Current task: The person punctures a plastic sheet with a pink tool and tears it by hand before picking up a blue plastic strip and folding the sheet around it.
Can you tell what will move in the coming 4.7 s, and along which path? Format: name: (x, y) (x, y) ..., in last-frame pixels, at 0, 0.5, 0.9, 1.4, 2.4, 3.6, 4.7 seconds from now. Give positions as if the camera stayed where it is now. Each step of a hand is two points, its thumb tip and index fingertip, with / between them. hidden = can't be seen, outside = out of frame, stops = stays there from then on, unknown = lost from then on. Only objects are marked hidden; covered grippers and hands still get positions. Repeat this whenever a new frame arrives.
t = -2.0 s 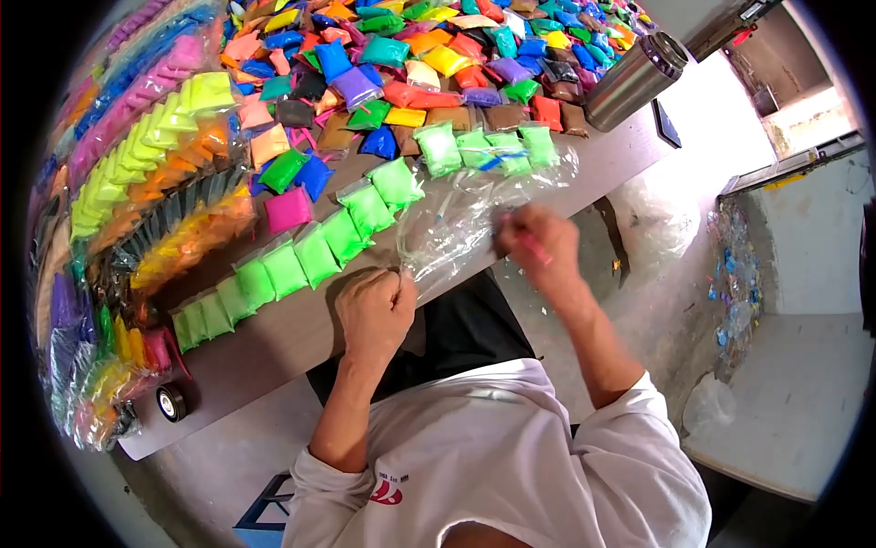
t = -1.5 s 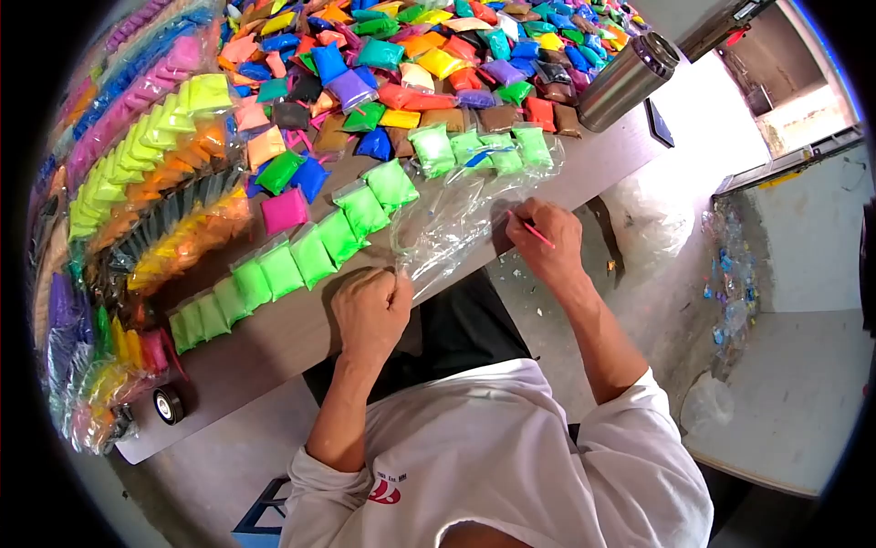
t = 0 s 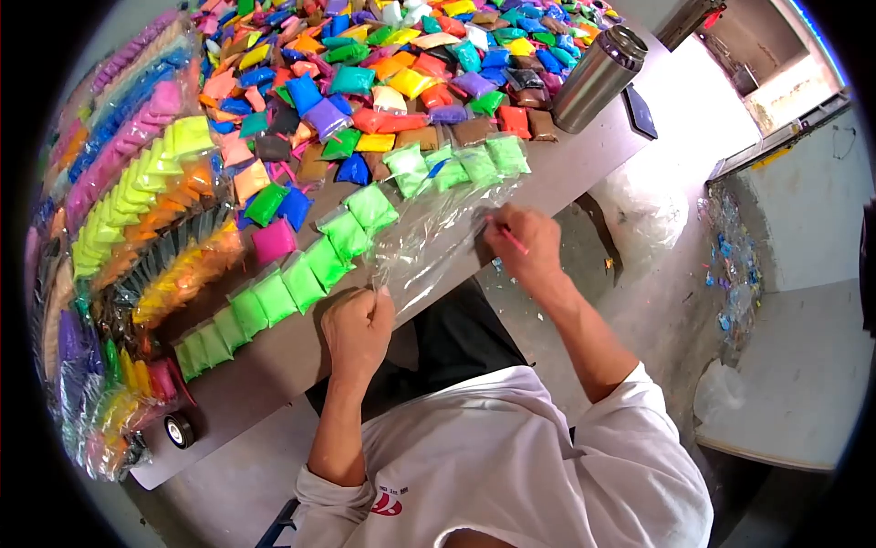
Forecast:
clear plastic bag with blue strip: (438, 233) (432, 238) (429, 234) (431, 231) (438, 235) (470, 280) (576, 282)
pink stick tool: (509, 237) (483, 246) (488, 247) (470, 257) (473, 277) (499, 118) (499, 118)
left hand: (385, 293)/(370, 319) (383, 291)/(368, 317) (386, 293)/(370, 316) (378, 291)/(366, 317) (382, 292)/(367, 318) (391, 316)/(387, 348) (518, 311)/(511, 309)
right hand: (491, 227)/(499, 229) (462, 228)/(473, 232) (461, 234)/(468, 232) (439, 248)/(449, 245) (444, 263)/(449, 254) (542, 225)/(540, 193) (621, 296)/(601, 268)

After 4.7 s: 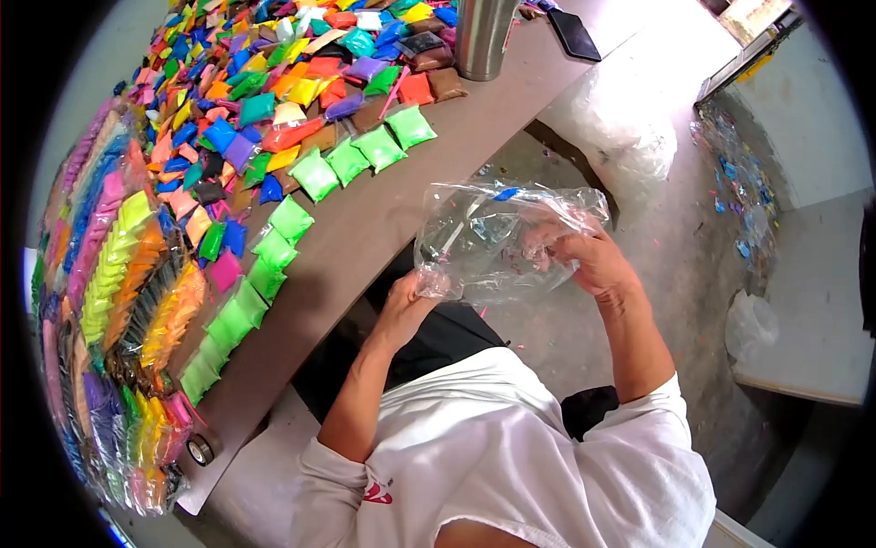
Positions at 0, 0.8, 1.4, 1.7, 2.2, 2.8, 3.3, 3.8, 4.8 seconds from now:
clear plastic bag with blue strip: (504, 242) (500, 240) (477, 258) (478, 262) (497, 249) (488, 253) (474, 286) (491, 252) (479, 241)
left hand: (447, 287)/(445, 285) (471, 269)/(466, 265) (464, 271)/(471, 277) (473, 261)/(478, 281) (469, 268)/(463, 290) (472, 265)/(476, 279) (475, 288)/(478, 292) (480, 267)/(477, 292) (467, 260)/(468, 282)
right hand: (556, 250)/(527, 221) (534, 242)/(512, 222) (482, 292)/(471, 288) (477, 289)/(481, 271) (521, 235)/(516, 231) (479, 289)/(476, 274) (471, 297)/(463, 282) (510, 250)/(508, 248) (497, 239)/(503, 248)

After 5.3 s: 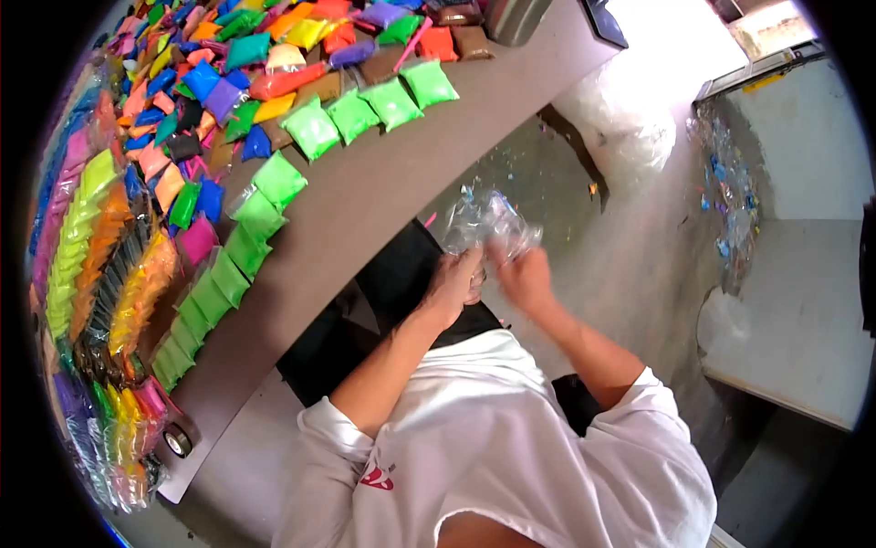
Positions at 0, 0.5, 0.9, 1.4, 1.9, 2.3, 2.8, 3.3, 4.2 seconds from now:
clear plastic bag with blue strip: (490, 226) (511, 208) (516, 218) (542, 226) (565, 244) (569, 256) (539, 247) (507, 249) (516, 262)
left hand: (479, 247)/(478, 269) (476, 235)/(458, 270) (485, 247)/(473, 279) (472, 237)/(484, 267) (482, 238)/(485, 260) (534, 264)/(511, 260) (503, 246)/(500, 283) (492, 244)/(495, 286) (498, 249)/(488, 284)
right hand: (491, 253)/(494, 255) (591, 216)/(569, 177) (553, 220)/(560, 196) (597, 166)/(599, 181) (608, 174)/(617, 198) (586, 190)/(593, 210) (582, 196)/(585, 178) (506, 280)/(507, 271) (562, 240)/(565, 273)

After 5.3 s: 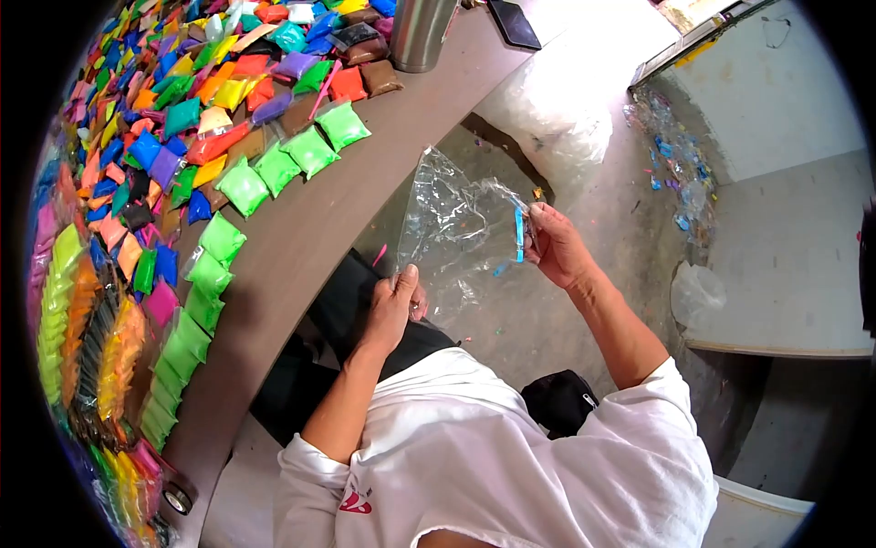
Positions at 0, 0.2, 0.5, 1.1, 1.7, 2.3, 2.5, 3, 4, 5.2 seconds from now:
clear plastic bag with blue strip: (458, 230) (460, 231) (465, 235) (480, 236) (494, 311) (489, 319) (487, 322) (490, 320) (488, 325) (485, 326)
left hand: (412, 264)/(416, 300) (413, 266)/(417, 300) (419, 269)/(422, 304) (433, 276)/(429, 306) (453, 288)/(440, 296) (445, 291)/(434, 281) (436, 289)/(429, 284) (434, 295)/(430, 305) (446, 297)/(437, 303) (415, 293)/(417, 311)
right hand: (535, 207)/(528, 217) (526, 204)/(523, 217) (555, 187)/(546, 198) (539, 201)/(538, 212) (501, 258)/(509, 260) (471, 276)/(478, 284) (493, 270)/(478, 272) (476, 236)/(474, 243) (463, 266)/(453, 258) (479, 254)/(489, 272)

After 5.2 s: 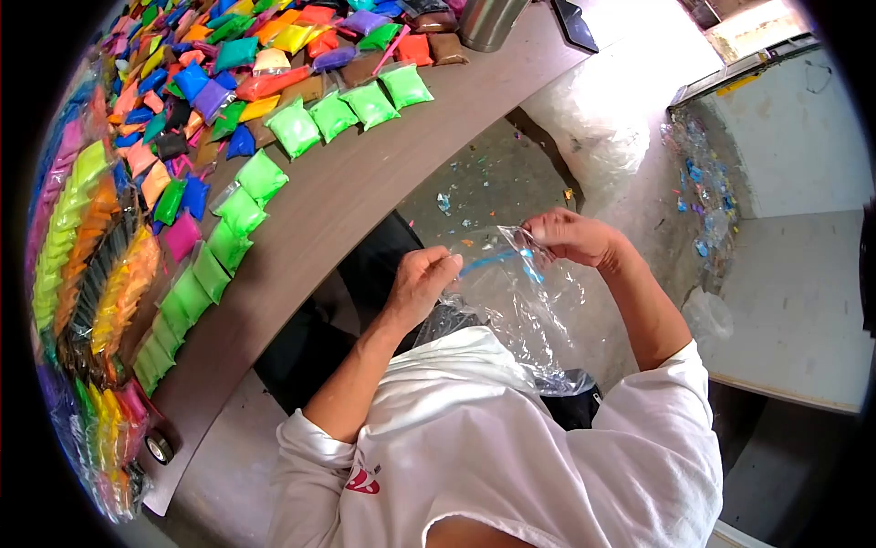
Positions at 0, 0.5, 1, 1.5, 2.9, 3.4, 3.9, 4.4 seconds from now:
clear plastic bag with blue strip: (520, 304) (529, 293) (527, 291) (526, 284) (532, 272) (535, 272) (537, 279) (533, 270)
left hand: (455, 261)/(453, 281) (448, 262)/(443, 282) (444, 260)/(441, 281) (442, 264)/(441, 278) (459, 269)/(447, 282) (484, 246)/(463, 244) (525, 261)/(505, 263) (506, 243)/(485, 268)
right hand: (527, 231)/(532, 251) (546, 222)/(541, 230) (549, 235)/(548, 241) (550, 223)/(545, 227) (576, 218)/(567, 222) (562, 210)/(573, 234) (541, 215)/(564, 232) (565, 214)/(562, 218)

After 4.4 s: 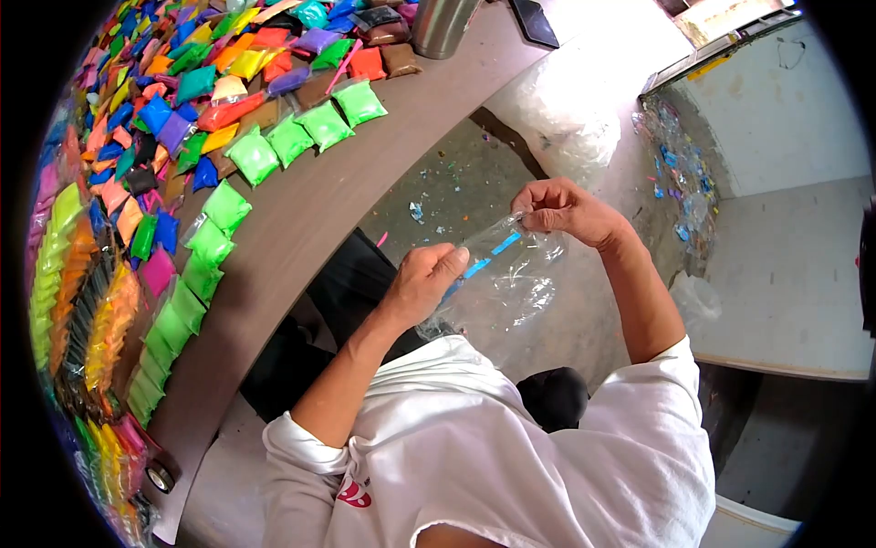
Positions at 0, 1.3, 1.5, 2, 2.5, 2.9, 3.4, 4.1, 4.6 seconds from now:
clear plastic bag with blue strip: (498, 278) (463, 289) (476, 276) (485, 277) (474, 277) (474, 287) (477, 292) (465, 269) (439, 297)
left hand: (468, 254)/(451, 279) (448, 236)/(451, 271) (440, 229)/(442, 262) (441, 235)/(434, 275) (432, 237)/(434, 277) (445, 238)/(442, 274) (443, 244)/(442, 276) (424, 242)/(431, 270) (439, 255)/(445, 277)
right hand: (525, 219)/(524, 223) (446, 279)/(465, 280) (486, 221)/(503, 232) (485, 237)/(478, 225) (472, 252)/(487, 251) (472, 267)/(466, 258) (478, 245)/(480, 253) (474, 226)/(478, 236) (438, 298)/(441, 292)

